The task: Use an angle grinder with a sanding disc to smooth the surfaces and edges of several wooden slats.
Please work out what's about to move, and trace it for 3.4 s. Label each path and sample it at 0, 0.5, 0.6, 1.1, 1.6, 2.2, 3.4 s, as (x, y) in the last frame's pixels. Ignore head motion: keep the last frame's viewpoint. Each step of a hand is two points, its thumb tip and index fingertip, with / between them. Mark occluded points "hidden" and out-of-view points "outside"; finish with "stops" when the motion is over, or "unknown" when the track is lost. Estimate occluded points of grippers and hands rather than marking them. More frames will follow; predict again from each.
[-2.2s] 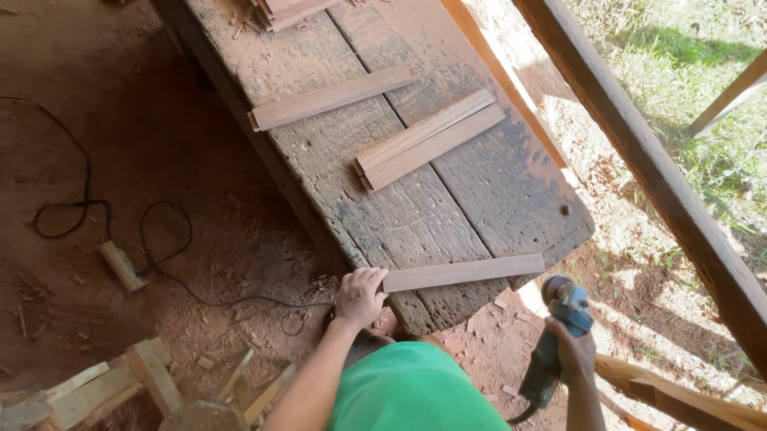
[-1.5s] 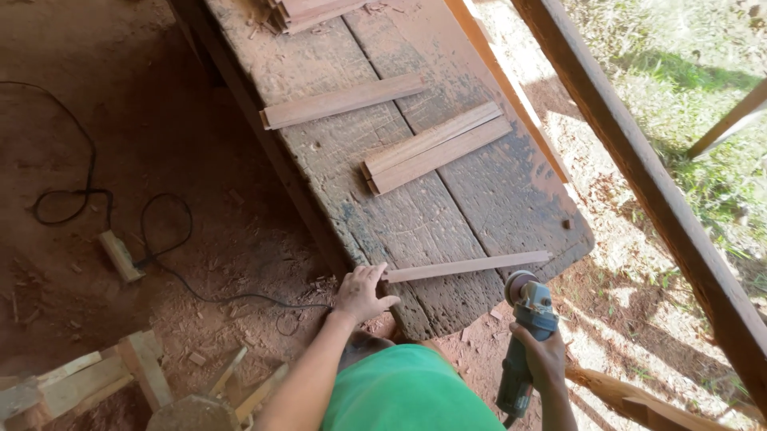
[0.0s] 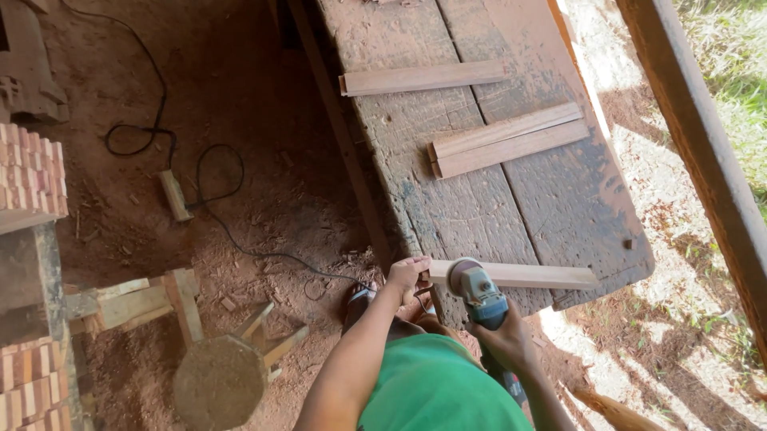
blue angle grinder: (489, 314) (469, 309) (469, 309) (520, 321) (631, 347) (529, 321) (484, 302)
left hand: (428, 260)/(430, 258) (430, 260)/(433, 260) (430, 260)/(433, 260) (417, 261)/(419, 256) (420, 257)/(418, 255) (432, 280)/(432, 270) (430, 283)/(429, 258)
right hand: (468, 330)/(485, 308) (455, 328)/(468, 300) (453, 329)/(471, 295) (500, 322)/(515, 303) (612, 323)/(627, 336) (509, 323)/(526, 303) (468, 316)/(482, 285)

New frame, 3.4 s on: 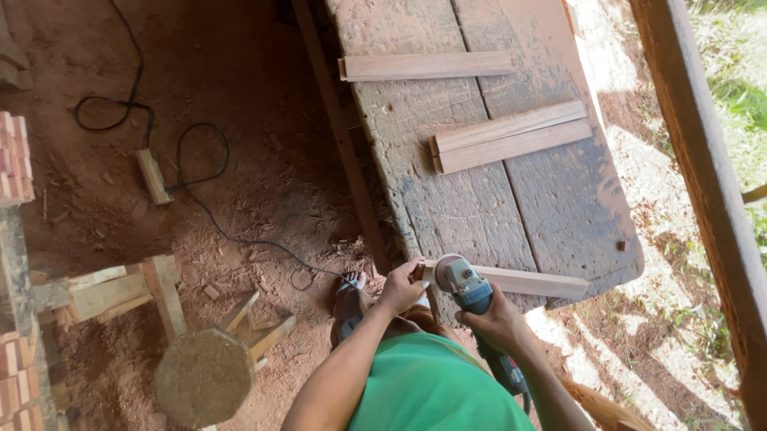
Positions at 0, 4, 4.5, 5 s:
blue angle grinder: (478, 306) (579, 427) (627, 377) (640, 355)
wooden slat: (503, 280) (450, 87) stops
wooden slat: (515, 146) (567, 283) (556, 292) (545, 287)
left hand: (423, 284)/(423, 258) (494, 295)/(487, 289) (473, 295)/(489, 274) (463, 283)/(478, 269)
right hand: (461, 320)/(477, 288) (558, 419)/(568, 416) (615, 364)/(627, 363) (629, 340)/(641, 341)

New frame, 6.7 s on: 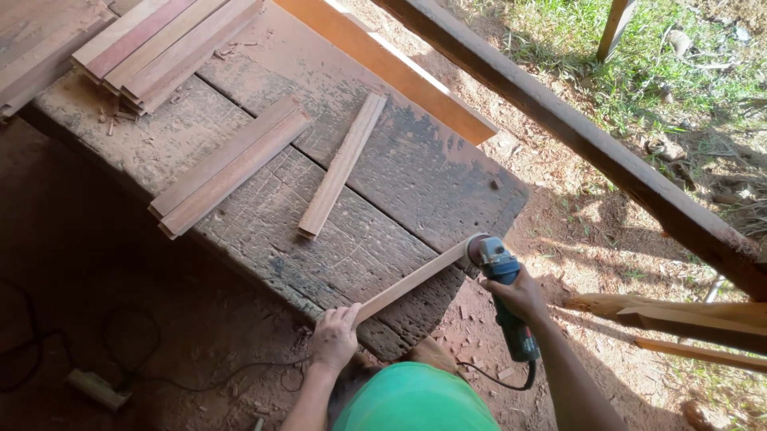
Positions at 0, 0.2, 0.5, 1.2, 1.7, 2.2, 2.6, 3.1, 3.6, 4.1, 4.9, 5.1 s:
blue angle grinder: (506, 285) (528, 275) (529, 272) (476, 282) (425, 306) (375, 329) (372, 333) (442, 309) (419, 314) (398, 326) (468, 286) (439, 299)
wooden slat: (417, 277) (419, 275) (412, 279) (408, 277) (406, 274) (403, 270) (404, 272) (420, 263) (425, 252) stops
left hand: (350, 321)/(357, 303) (351, 321)/(356, 302) (350, 331)/(338, 310) (347, 327)/(340, 313) (347, 320)/(338, 308) (346, 321)/(339, 308) (346, 320)/(337, 308) (364, 303)/(358, 293) (370, 304)/(361, 292) stops
right hand: (483, 286)/(500, 268) (511, 270)/(528, 258) (510, 270)/(526, 256) (446, 287)/(470, 269) (395, 319)/(420, 293) (352, 350)/(375, 308) (349, 357)/(368, 317) (421, 317)/(439, 295) (391, 333)/(416, 304) (377, 345)/(395, 307) (433, 285)/(460, 277) (406, 308)/(432, 288)

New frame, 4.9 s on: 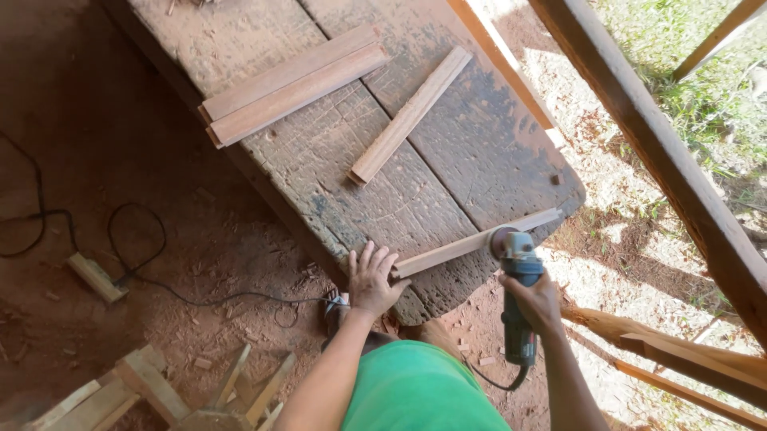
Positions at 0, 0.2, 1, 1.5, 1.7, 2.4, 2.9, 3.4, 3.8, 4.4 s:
blue angle grinder: (520, 285) (488, 291) (557, 271) (596, 261) (605, 278) (581, 332) (576, 303) (562, 283) (538, 289) (467, 303)
wooden slat: (477, 242) (474, 239) (476, 244) (478, 244) (475, 245) (500, 248) (483, 253) (467, 259) (475, 257) (475, 254)
left hand: (407, 281)/(399, 257) (405, 276)/(401, 260) (404, 279)/(404, 262) (407, 281)/(406, 265) (407, 290)/(401, 270) (446, 280)/(439, 255) (431, 284)/(420, 257) (395, 287)/(401, 270) (399, 285)/(406, 268) (401, 285)/(403, 270)
right hand: (485, 276)/(510, 274) (454, 292)/(480, 278) (538, 263)/(557, 254) (582, 247)/(595, 247) (592, 265)/(606, 264) (569, 319)/(580, 317) (561, 295)/(579, 286) (543, 275)/(562, 268) (519, 285)/(535, 270) (440, 311)/(461, 281)

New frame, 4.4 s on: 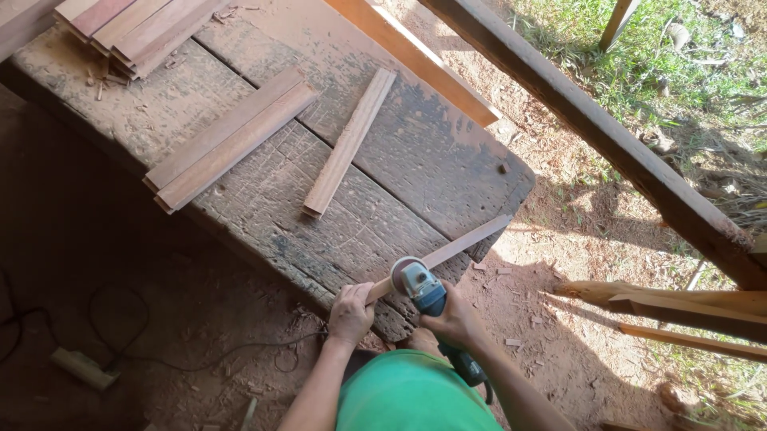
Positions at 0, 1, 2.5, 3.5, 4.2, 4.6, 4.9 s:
blue angle grinder: (436, 306) (535, 262) (455, 290) (408, 313) (451, 296) (524, 319) (509, 328)
wooden slat: (440, 255) (437, 260) (425, 254) (420, 252) (420, 256) stops
left hand: (375, 301)/(374, 286) (369, 301)/(371, 286) (359, 299)/(350, 286) (356, 298)/(348, 285) (355, 296)/(348, 286) (340, 300)/(341, 278) (355, 306)/(337, 282)
right hand: (411, 321)/(428, 285) (516, 257)/(530, 245) (420, 294)/(447, 278) (375, 325)/(400, 298) (418, 295)/(442, 285) (508, 312)/(526, 304) (491, 322)/(507, 312)

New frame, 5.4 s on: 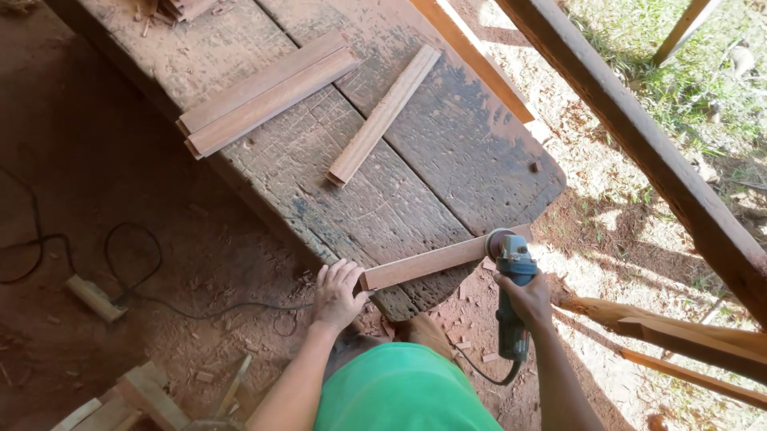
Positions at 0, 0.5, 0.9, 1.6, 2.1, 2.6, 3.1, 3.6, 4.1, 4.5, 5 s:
blue angle grinder: (515, 285) (465, 296) (431, 302) (401, 304) (456, 294) (481, 289) (511, 282) (534, 278) (557, 278) (518, 281) (472, 291)
right hand: (484, 276)/(511, 276) (434, 297)/(459, 285) (398, 311)/(427, 286) (375, 317)/(402, 281) (425, 296)/(452, 280) (449, 287)/(475, 275) (490, 279)/(506, 261) (516, 271)/(532, 265) (542, 266)/(559, 266) (499, 274)/(517, 267) (441, 289)/(466, 277)

